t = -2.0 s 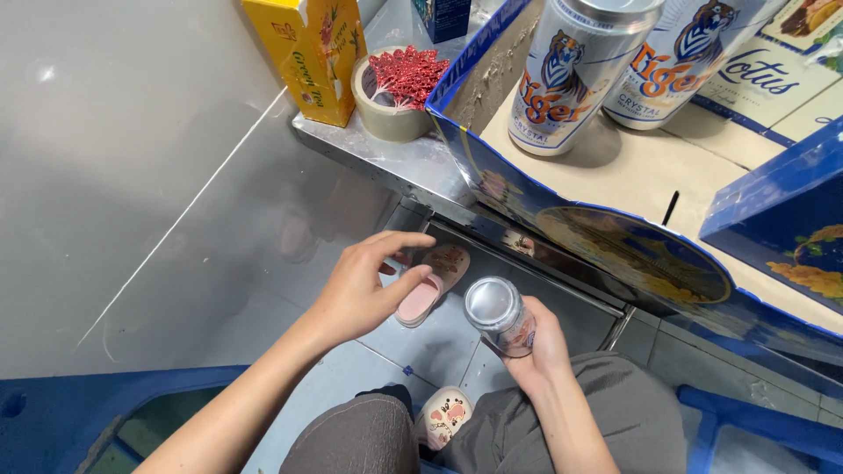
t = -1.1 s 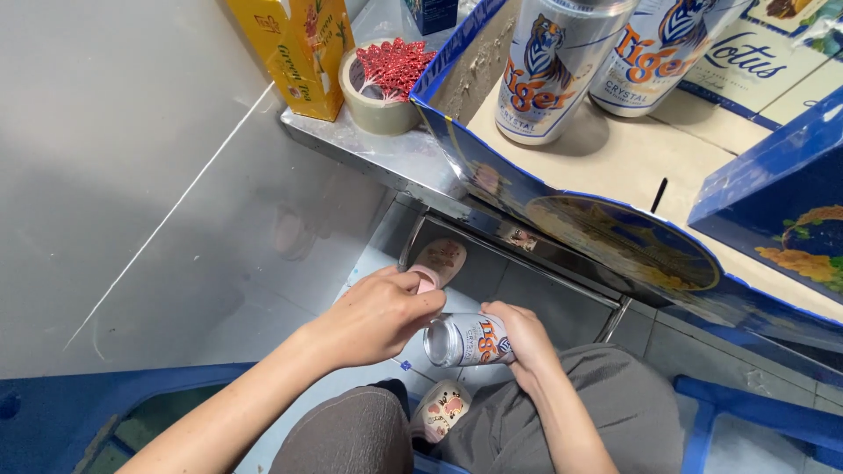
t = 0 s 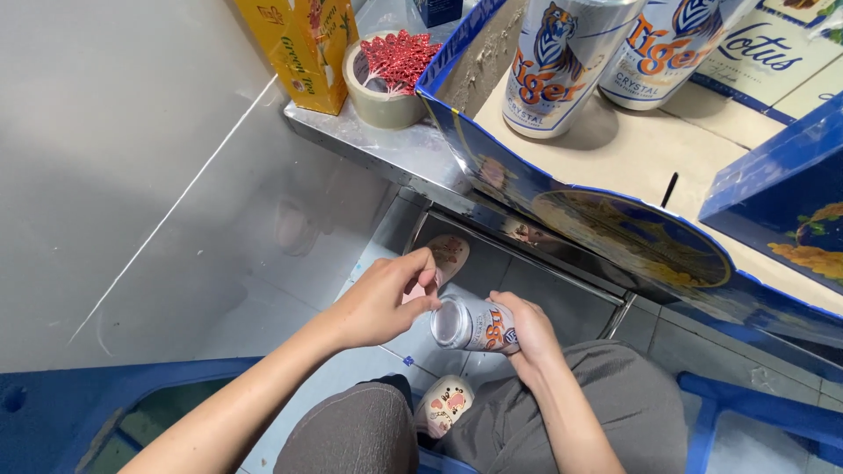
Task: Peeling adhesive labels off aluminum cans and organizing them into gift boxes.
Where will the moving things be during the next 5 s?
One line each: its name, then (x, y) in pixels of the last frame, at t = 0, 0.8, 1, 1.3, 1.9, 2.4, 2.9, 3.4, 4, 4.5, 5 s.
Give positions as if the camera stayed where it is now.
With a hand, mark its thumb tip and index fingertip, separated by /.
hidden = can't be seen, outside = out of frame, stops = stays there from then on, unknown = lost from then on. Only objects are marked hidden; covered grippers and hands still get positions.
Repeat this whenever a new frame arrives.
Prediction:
silver Tiger beer can: (478, 325) (508, 306) (505, 305) (495, 309) (478, 318) (507, 301) (495, 305) (482, 322) (486, 313) (501, 307) (482, 324)
left hand: (434, 303)/(425, 292) (369, 277)/(364, 290) (326, 320)/(351, 275) (436, 288)/(443, 266) (427, 291)/(449, 285) (394, 252)/(397, 257) (390, 270)/(393, 256) (452, 282)/(455, 286) (432, 297)/(443, 294) (336, 259)/(340, 228) (463, 297)/(465, 286)
right hand: (491, 294)/(486, 306) (519, 281)/(510, 282) (517, 280)/(507, 281) (510, 282)/(503, 285) (500, 284)/(489, 295) (528, 280)/(523, 282) (513, 281)/(509, 283) (491, 293)/(487, 307) (514, 290)/(503, 294) (520, 281)/(515, 280) (491, 295)/(496, 307)

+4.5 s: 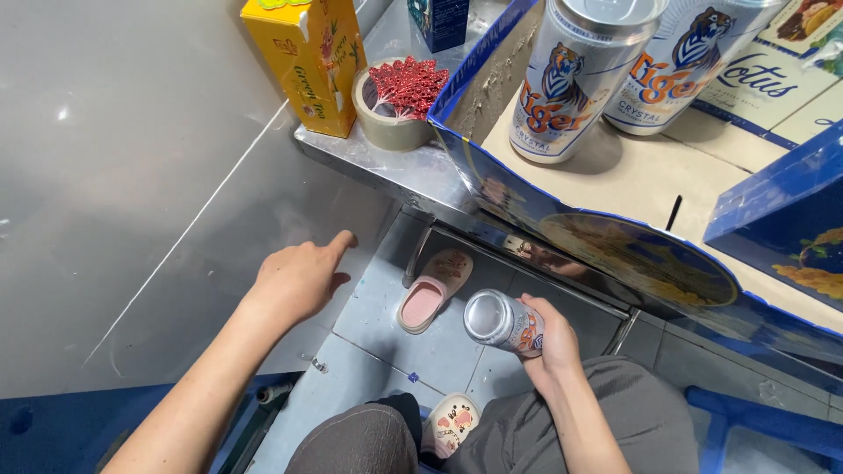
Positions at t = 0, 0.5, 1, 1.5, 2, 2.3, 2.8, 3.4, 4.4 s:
silver Tiger beer can: (507, 324) (490, 343) (493, 347) (489, 328) (469, 320) (472, 319) (491, 319) (522, 312) (472, 346)
left hand: (344, 278)/(347, 248) (471, 316)/(473, 306) (438, 331)/(460, 332) (325, 265)/(332, 249) (393, 287)/(391, 282) (430, 319)/(410, 297) (447, 314)/(420, 316) (319, 276)/(334, 253) (434, 308)/(427, 307)
right hand: (525, 298)/(520, 297) (497, 312)/(502, 324) (509, 320)/(512, 338) (500, 299)/(503, 307) (509, 297)/(494, 299) (523, 300)/(507, 302) (538, 303)/(521, 304) (546, 291)/(544, 300) (480, 314)/(478, 326)

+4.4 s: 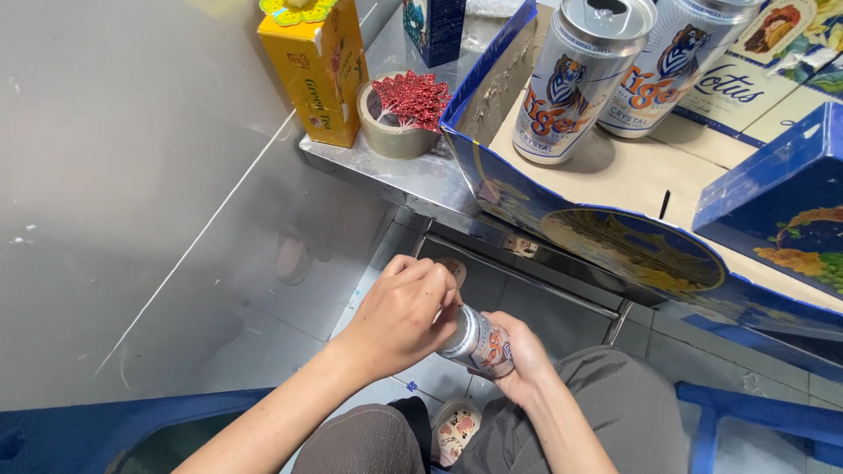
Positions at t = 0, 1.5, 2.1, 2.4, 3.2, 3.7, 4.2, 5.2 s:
silver Tiger beer can: (478, 344) (486, 343) (502, 331) (511, 337) (505, 337) (502, 342) (496, 340) (495, 344)
left hand: (443, 307)/(439, 305) (435, 316)/(443, 320) (379, 263)/(389, 272) (349, 268)/(359, 263) (481, 320)/(470, 298) (464, 323)/(464, 328) (456, 320)/(444, 327) (455, 320)/(442, 329)
right hand: (482, 316)/(481, 327) (507, 303)/(494, 310) (517, 298)/(509, 303) (526, 298)/(505, 307) (526, 295)/(508, 305) (522, 302)/(508, 309) stops

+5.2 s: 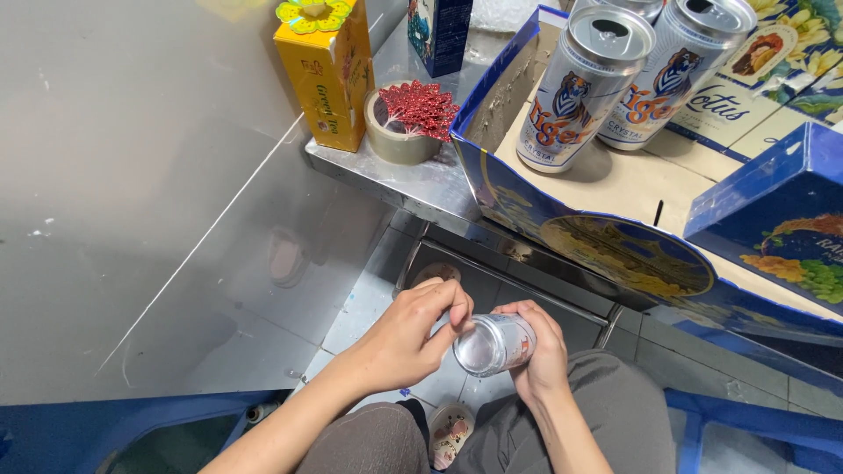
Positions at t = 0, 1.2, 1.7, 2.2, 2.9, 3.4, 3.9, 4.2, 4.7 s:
silver Tiger beer can: (497, 344) (489, 312) (459, 299) (452, 301) (434, 287) (442, 276) (437, 283) (431, 279) (432, 276)
left hand: (460, 319)/(448, 327) (338, 270)/(340, 257) (402, 278)/(385, 265) (382, 284)/(356, 278) (384, 276)/(406, 251) (320, 248)/(327, 241) (378, 293)/(393, 250) (387, 320)/(396, 260) (358, 274)/(375, 250)
right hand: (519, 306)/(505, 312) (519, 313)/(499, 307) (487, 287)/(462, 293) (486, 280)/(470, 289) (463, 271)/(461, 256) (477, 251)/(466, 247) (473, 251)/(460, 247) (477, 245)/(457, 249) (484, 194)/(447, 238)

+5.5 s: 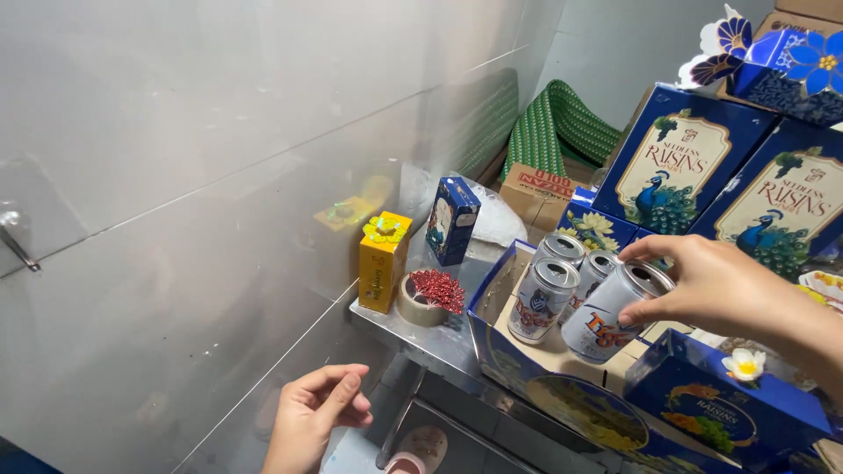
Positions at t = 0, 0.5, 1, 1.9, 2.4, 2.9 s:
silver Tiger beer can: (614, 313) (584, 319) stops
left hand: (356, 377)/(368, 371) (354, 350)/(363, 346) (520, 309)/(507, 253) (544, 326)/(539, 247) (541, 329)/(535, 251) (534, 331)/(508, 252)
right hand: (619, 319)/(619, 261) (578, 323)/(592, 263) (588, 337)/(581, 270) (589, 329)/(585, 269) (583, 328)/(584, 270) (585, 342)/(587, 268)

